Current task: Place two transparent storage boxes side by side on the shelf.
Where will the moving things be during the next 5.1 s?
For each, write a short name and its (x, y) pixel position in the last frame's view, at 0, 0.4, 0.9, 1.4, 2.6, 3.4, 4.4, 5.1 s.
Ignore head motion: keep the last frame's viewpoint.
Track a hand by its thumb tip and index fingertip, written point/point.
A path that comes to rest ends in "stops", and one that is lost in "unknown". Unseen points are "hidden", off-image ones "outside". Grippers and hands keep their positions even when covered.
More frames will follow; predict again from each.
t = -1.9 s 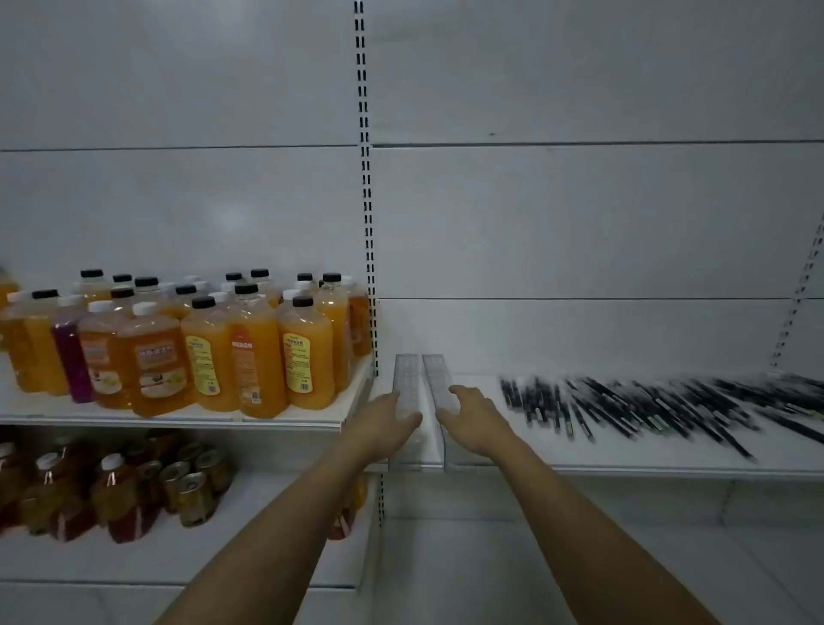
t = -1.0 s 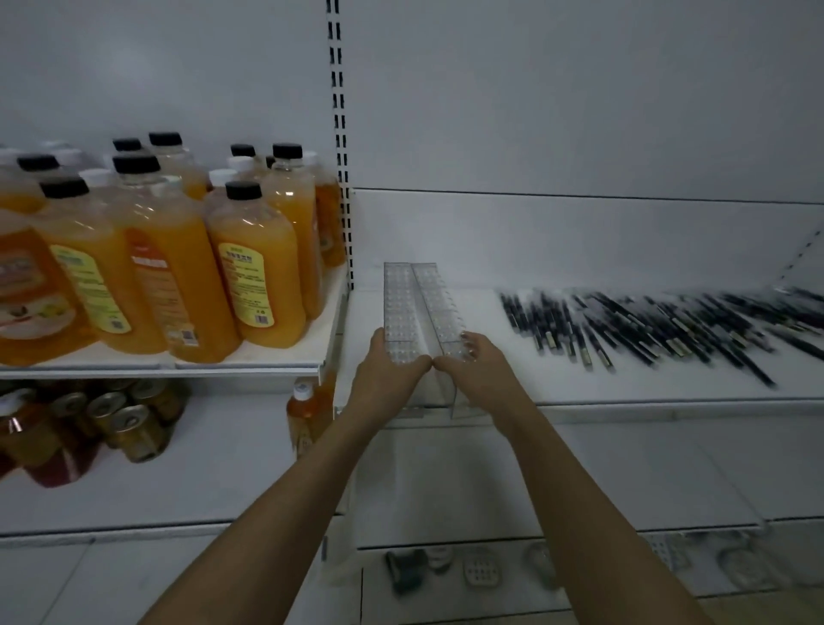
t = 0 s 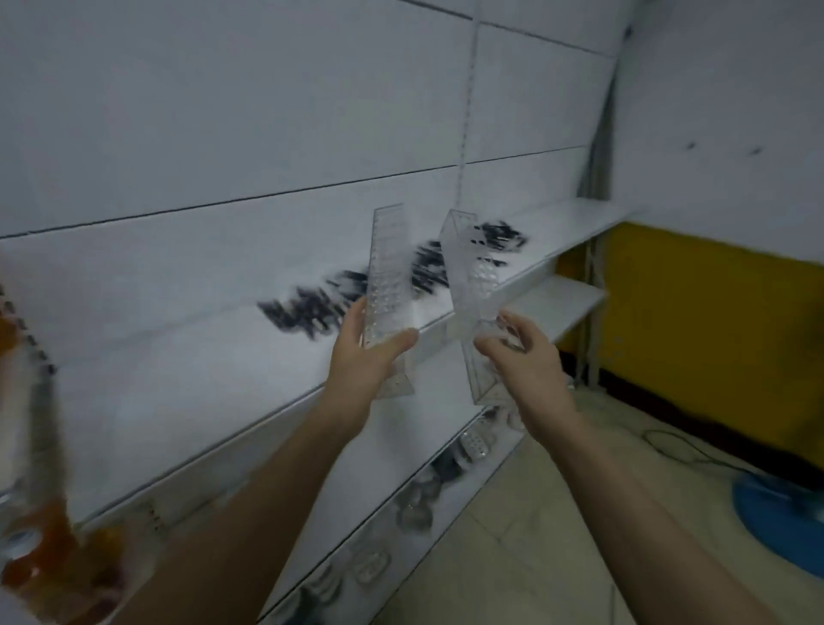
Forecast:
transparent perforated storage box: (389, 294) (643, 300) (761, 287) (728, 252) (675, 189) (634, 185) (632, 184) (615, 195)
transparent perforated storage box: (471, 299) (706, 336) outside (788, 283) (710, 201) (637, 183) (636, 180) (616, 185)
left hand: (412, 331)/(375, 291) (655, 351)/(633, 303) (770, 327)/(751, 286) (732, 279)/(719, 250) (675, 208)/(657, 194) (631, 200)/(624, 193) (616, 180)/(606, 183) (614, 201)/(598, 188)
right hand: (478, 330)/(500, 306) (708, 370)/(734, 356) outside (790, 296)/(808, 288) (718, 213)/(719, 205) (638, 194)/(630, 190) (626, 196)/(616, 188) (621, 199)/(606, 188)

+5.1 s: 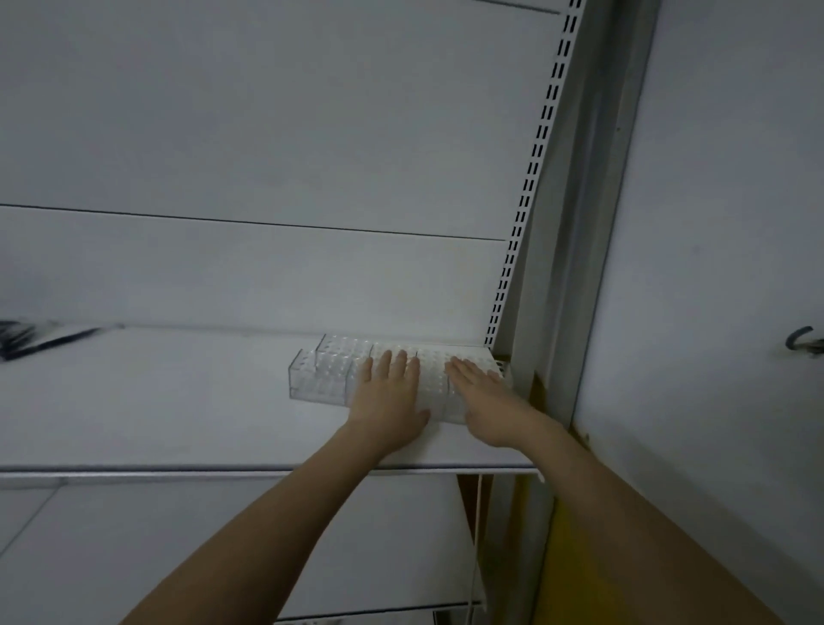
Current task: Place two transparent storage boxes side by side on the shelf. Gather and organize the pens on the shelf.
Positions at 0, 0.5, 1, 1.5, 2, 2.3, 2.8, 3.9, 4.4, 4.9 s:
transparent perforated storage box: (384, 390) (399, 385) (397, 351) (397, 344) (395, 346) (396, 344) (418, 349) hidden hidden hidden
transparent perforated storage box: (409, 362) (408, 356) (394, 327) (395, 321) (392, 322) (394, 322) (422, 328) hidden hidden hidden
left hand: (433, 403)/(412, 350) (352, 398)/(311, 340) (355, 368)/(318, 320) (349, 362)/(326, 316) (349, 364)/(322, 313) (343, 345)/(302, 309) (164, 365)/(123, 343) unknown
right hand: (473, 408)/(448, 358) (457, 398)/(481, 365) (443, 367)/(464, 332) (445, 360)/(471, 322) (444, 361)/(470, 323) (459, 344)/(463, 318) (249, 354)/(249, 327) unknown

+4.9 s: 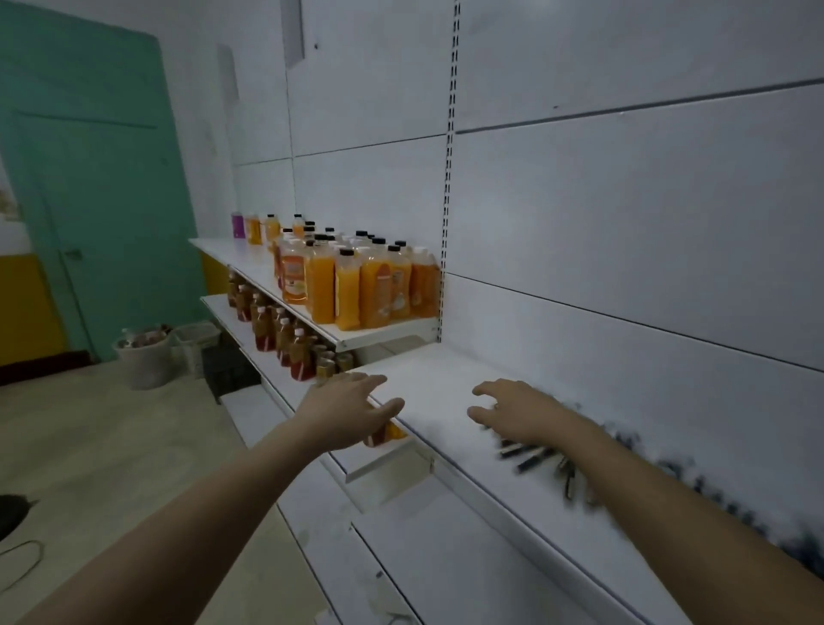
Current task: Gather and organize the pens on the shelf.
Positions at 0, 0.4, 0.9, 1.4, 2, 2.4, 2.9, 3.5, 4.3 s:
pile of black pens: (669, 479) (757, 551) outside outside outside outside outside outside (800, 621)
left hand: (405, 397)/(387, 372) (442, 398)/(445, 375) (527, 401)/(537, 385) (515, 396)/(531, 400) (500, 446)/(529, 405) (510, 433)/(532, 405) (523, 443)/(541, 410) (510, 414)/(520, 415) (515, 434)/(538, 392)
right hand: (469, 406)/(472, 387) (493, 400)/(497, 398) (493, 422)/(537, 402) (485, 421)/(517, 396) (505, 420)/(525, 414) (511, 411)/(525, 414) (520, 418)/(531, 410) (542, 429)/(546, 425) (518, 433)/(542, 412)

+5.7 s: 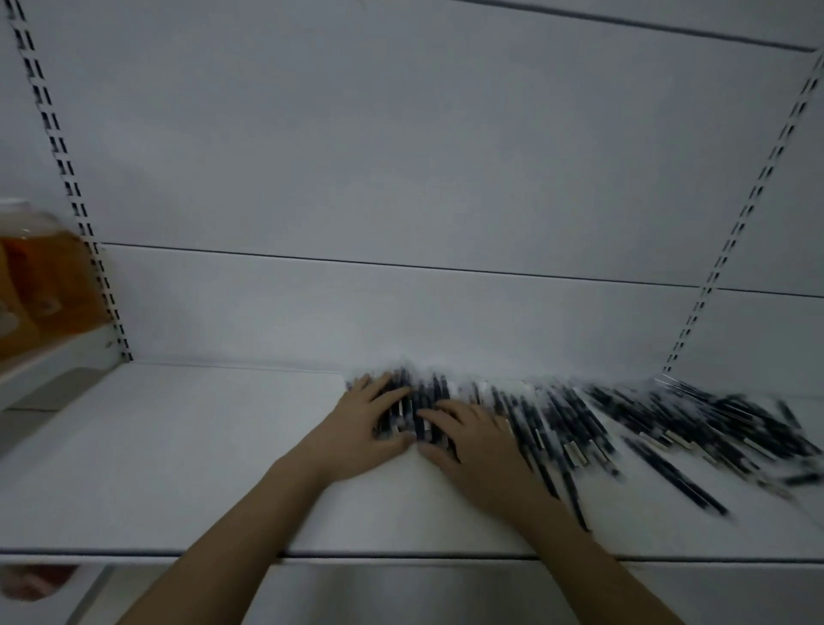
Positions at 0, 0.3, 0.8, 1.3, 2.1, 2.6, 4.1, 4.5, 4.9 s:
pile of black pens: (579, 425) (583, 426) (585, 427) (583, 430) (588, 431) (594, 429) (637, 422) stops
left hand: (412, 432)/(406, 384) (406, 392)/(380, 368) (425, 466)/(408, 380) (410, 449)/(400, 388) (442, 451)/(416, 385) (464, 468)/(444, 387) (546, 459)/(536, 405) (565, 444)/(536, 401) (527, 470)/(489, 393)
right hand: (420, 442)/(420, 408) (422, 448)/(418, 408) (439, 440)/(439, 401) (465, 446)/(459, 413) (433, 447)/(442, 405) (513, 492)/(519, 425) (555, 437)/(552, 436) (623, 379)/(613, 380) (563, 410)/(559, 395)

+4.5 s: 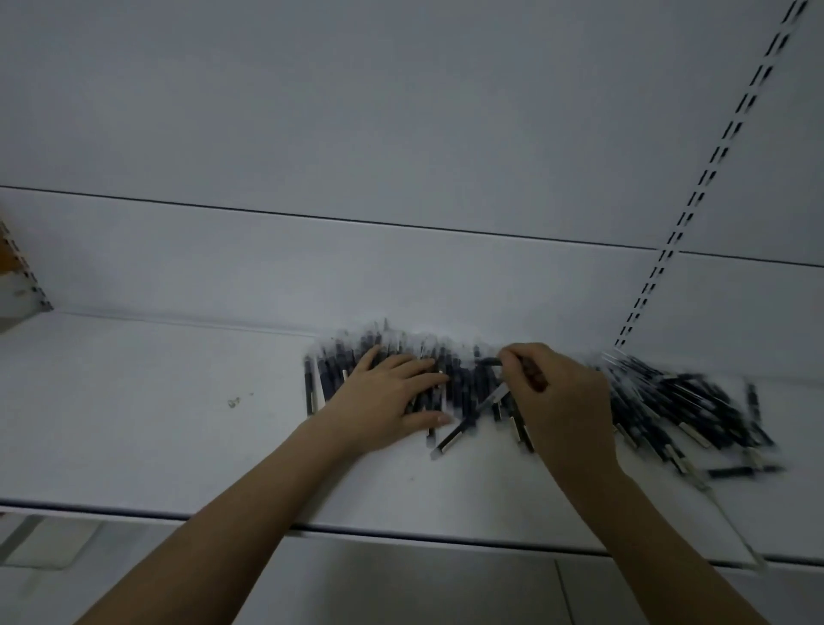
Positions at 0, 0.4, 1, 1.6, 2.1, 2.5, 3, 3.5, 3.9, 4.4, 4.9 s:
pile of black pens: (528, 399) (530, 402) (516, 399) (525, 392) (550, 398) (555, 397) (545, 395) (528, 392) (548, 393) (535, 391) (557, 392)
left hand: (448, 418)/(447, 370) (398, 444)/(390, 359) (396, 429)/(389, 364) (404, 419)/(393, 356) (453, 425)/(438, 352) (536, 456)/(521, 380) (551, 434)/(520, 377) (631, 496)/(589, 408) (681, 491)/(638, 388) (669, 445)/(615, 390) (680, 443)/(618, 373)
right hand: (509, 352)/(509, 352) (457, 382)/(461, 365) (487, 451)/(493, 453) (505, 384)/(517, 400) (557, 428)/(577, 391) (546, 429)/(560, 418) (549, 396)/(541, 395) (648, 439)/(648, 415) (642, 403)/(621, 389) (673, 389)/(672, 369) (691, 370)/(668, 356)

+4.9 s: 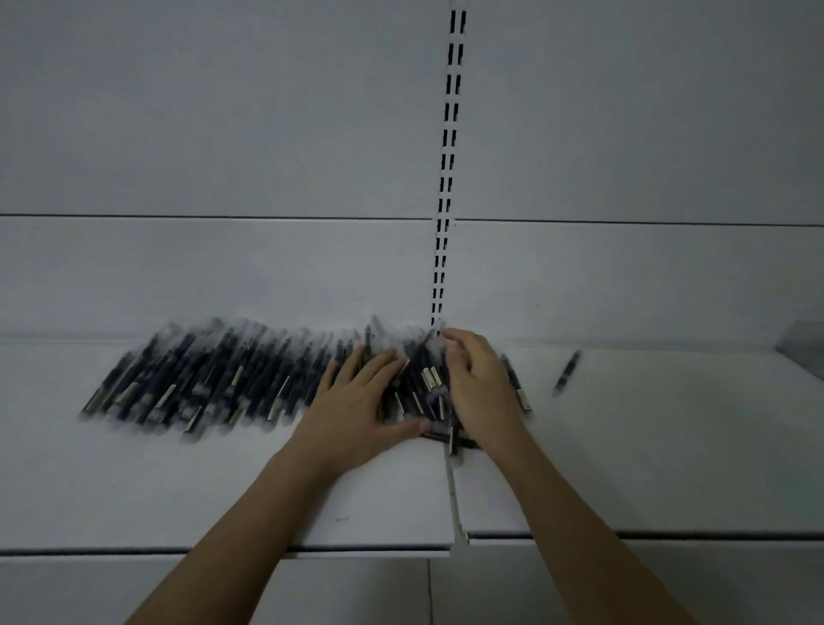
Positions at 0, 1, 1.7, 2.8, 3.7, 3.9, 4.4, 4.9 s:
pile of black pens: (309, 379) (307, 383) (305, 379) (307, 379) (299, 378) (282, 377) (248, 377) (267, 375)
left hand: (428, 421)/(405, 353) (423, 415)/(437, 384) (429, 432)/(435, 384) (428, 426)/(426, 384) (430, 430)/(411, 348) (422, 432)/(407, 352) (361, 440)/(353, 336) (199, 347)/(184, 332)
right hand: (453, 342)/(439, 330) (541, 397)/(538, 411) (502, 396)/(506, 382) (530, 392)/(519, 384) (433, 346)/(467, 342) (415, 354)/(433, 346) (361, 347)/(401, 324) (328, 351)/(359, 321)

